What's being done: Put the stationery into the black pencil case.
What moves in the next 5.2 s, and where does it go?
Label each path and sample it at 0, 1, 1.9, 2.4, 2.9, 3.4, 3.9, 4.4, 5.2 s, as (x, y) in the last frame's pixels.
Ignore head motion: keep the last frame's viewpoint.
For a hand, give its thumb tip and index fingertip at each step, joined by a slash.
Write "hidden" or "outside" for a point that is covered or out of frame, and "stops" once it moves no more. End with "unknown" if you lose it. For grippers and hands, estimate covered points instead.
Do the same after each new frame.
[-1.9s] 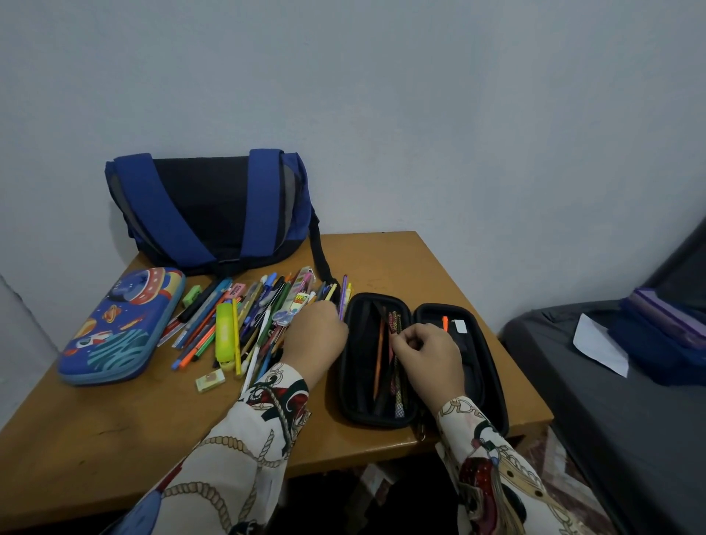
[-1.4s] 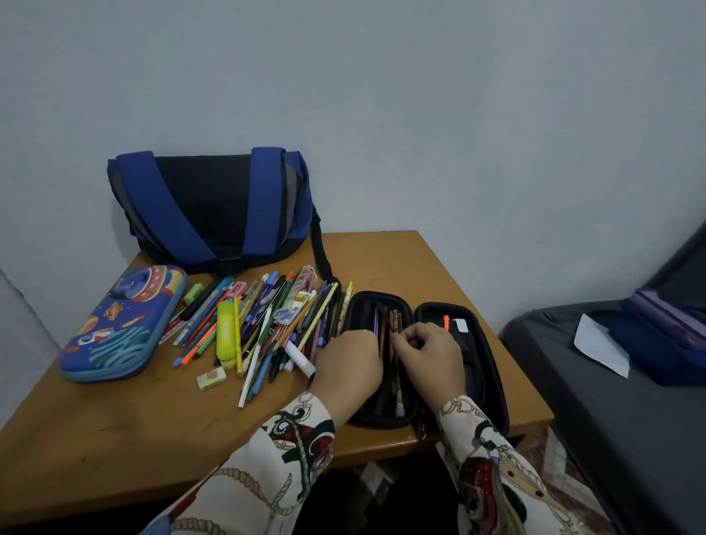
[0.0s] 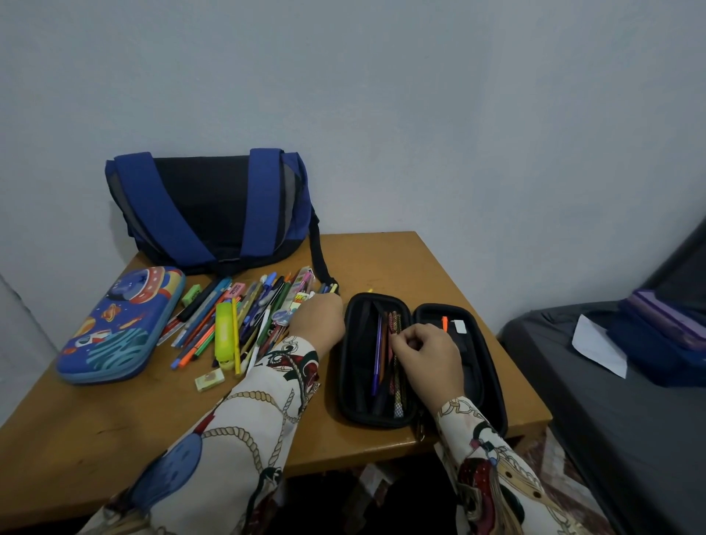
dark pencil with red end: hidden hidden hidden (339, 308) (360, 317) (371, 331) (368, 347) stops
eraser in colourful sleeve: (288, 310) (288, 310) (288, 310) (288, 310) (288, 310) (288, 310) (302, 300) (317, 304) (321, 304)
white marker with black cap: (295, 358) (295, 358) (295, 358) (295, 358) (295, 358) (295, 358) (306, 371) hidden hidden
left hand: (331, 312)/(333, 318) (360, 346)/(363, 355) (324, 328)/(329, 335) (324, 327)/(327, 334) (358, 343)/(353, 356) (358, 353)/(362, 359) (293, 317)/(288, 306) (304, 328)/(310, 320) (317, 322)/(315, 324)

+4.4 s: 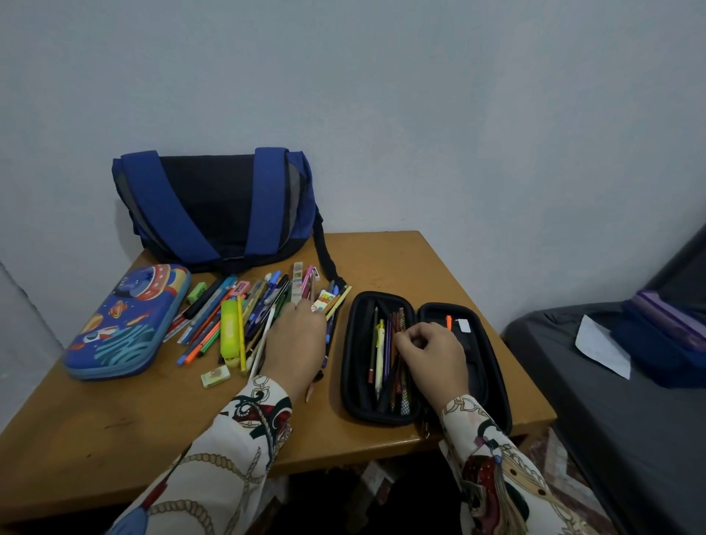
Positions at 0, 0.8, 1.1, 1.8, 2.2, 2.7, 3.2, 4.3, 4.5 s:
slim white pen: (261, 346) (261, 346) (261, 346) (261, 346) (261, 346) (252, 364) (279, 303) (375, 332) (374, 343)
cream patterned pencil: (335, 306) (340, 311) (335, 316) (319, 333) stops
eraser in colourful sleeve: (322, 302) (327, 302) (338, 310) (332, 312) stops
left hand: (309, 326)/(315, 318) (322, 320)/(320, 322) (331, 319)/(328, 305) (274, 282)/(274, 273) (258, 359)/(232, 370) (251, 337)/(239, 349) (279, 296)/(282, 307) (367, 342)/(372, 334) (354, 343)/(358, 328)

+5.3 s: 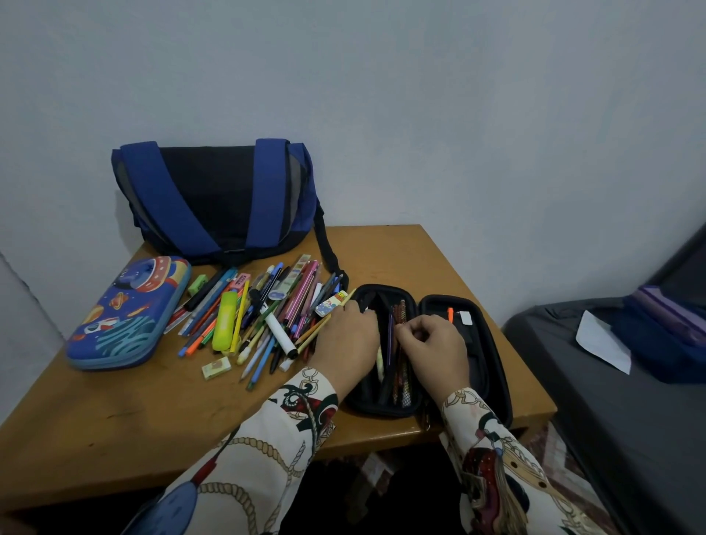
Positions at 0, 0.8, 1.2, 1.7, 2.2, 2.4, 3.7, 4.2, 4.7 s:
cream patterned pencil: (316, 330) hidden hidden (343, 281) (376, 319) (376, 330) stops
left hand: (367, 319)/(367, 315) (370, 307)/(368, 304) (321, 320)/(320, 319) (336, 294)/(328, 314) (377, 315)/(370, 333) (377, 323)/(372, 326) (385, 349)/(375, 359) (386, 340)/(390, 315) (385, 338)/(391, 325)

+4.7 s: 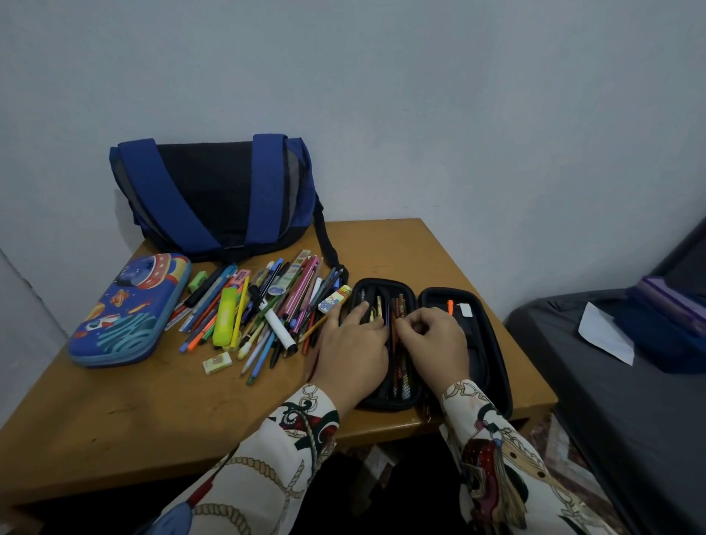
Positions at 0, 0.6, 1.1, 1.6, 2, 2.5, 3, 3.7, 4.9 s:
cream patterned pencil: (378, 322) (370, 341) stops
orange-yellow pencil: (317, 325) (333, 314) (348, 304) (376, 319) (380, 323) (376, 328) stops
blue ballpoint pen: hidden hidden hidden (335, 292) (335, 292) (335, 292) (337, 286) (344, 274) (420, 289)
left hand: (385, 331)/(391, 318) (328, 305)/(327, 303) (339, 308)/(340, 310) (384, 321)/(381, 328) (388, 329)/(380, 330) (338, 303)/(329, 309) (330, 303)/(327, 312) (344, 279)/(338, 297) (425, 297)/(420, 297)
right hand: (401, 319)/(402, 336) (399, 319)/(402, 336) (399, 317)/(403, 336) (398, 318)/(401, 335) (398, 319)/(401, 336) (399, 318)/(404, 337) (397, 317)/(401, 335) (454, 305)/(450, 319) (438, 326)/(439, 337)

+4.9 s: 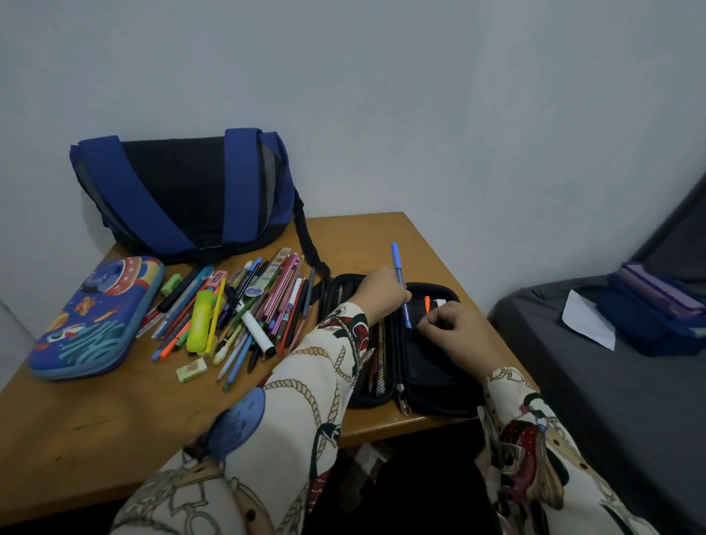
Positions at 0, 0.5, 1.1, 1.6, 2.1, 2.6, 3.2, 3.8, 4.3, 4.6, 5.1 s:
blue ballpoint pen: (400, 285) (408, 317) (409, 336) (404, 301) stops
dark pen: hidden hidden hidden hidden (321, 294) (322, 294) (339, 303) (341, 319) (341, 319) hidden hidden
left hand: (406, 292)/(402, 293) (408, 307)/(391, 250) (413, 310)/(409, 297) (398, 292)/(396, 278) (310, 307)/(309, 326) (315, 313)/(307, 325) (364, 332)/(361, 324) (309, 305)/(315, 304) (310, 314)/(306, 330) (336, 333)/(325, 347) (361, 334)/(359, 336)
right hand: (420, 322)/(422, 332) (421, 322)/(422, 333) (421, 322)/(421, 332) (421, 321)/(421, 333) (420, 311)/(421, 327) (373, 321)/(384, 342) (376, 315)/(383, 335) (383, 317)/(389, 334) (381, 317)/(388, 336) (379, 315)/(383, 336) (376, 313)/(381, 333)

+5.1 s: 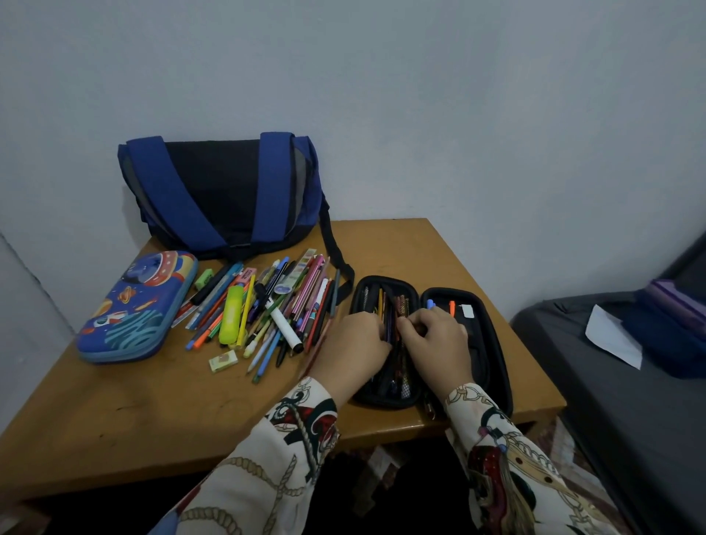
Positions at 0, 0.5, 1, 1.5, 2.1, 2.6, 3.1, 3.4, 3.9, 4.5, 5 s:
teal pencil: (334, 293) (334, 293) (340, 280) (372, 313) (371, 323) hidden hidden hidden hidden hidden hidden
salmon pink pencil: (316, 349) (316, 349) (316, 349) (316, 349) (316, 349) (334, 323) (350, 309) (379, 316) (375, 330) stops
left hand: (387, 336)/(384, 338) (356, 301)/(361, 306) (333, 303)/(337, 316) (364, 328)/(362, 341) (388, 338)/(394, 340) (308, 336)/(311, 334) (345, 318)/(337, 336) (382, 323)/(371, 341) (361, 312)/(356, 305) (377, 318)/(358, 328) (358, 308)/(369, 301)

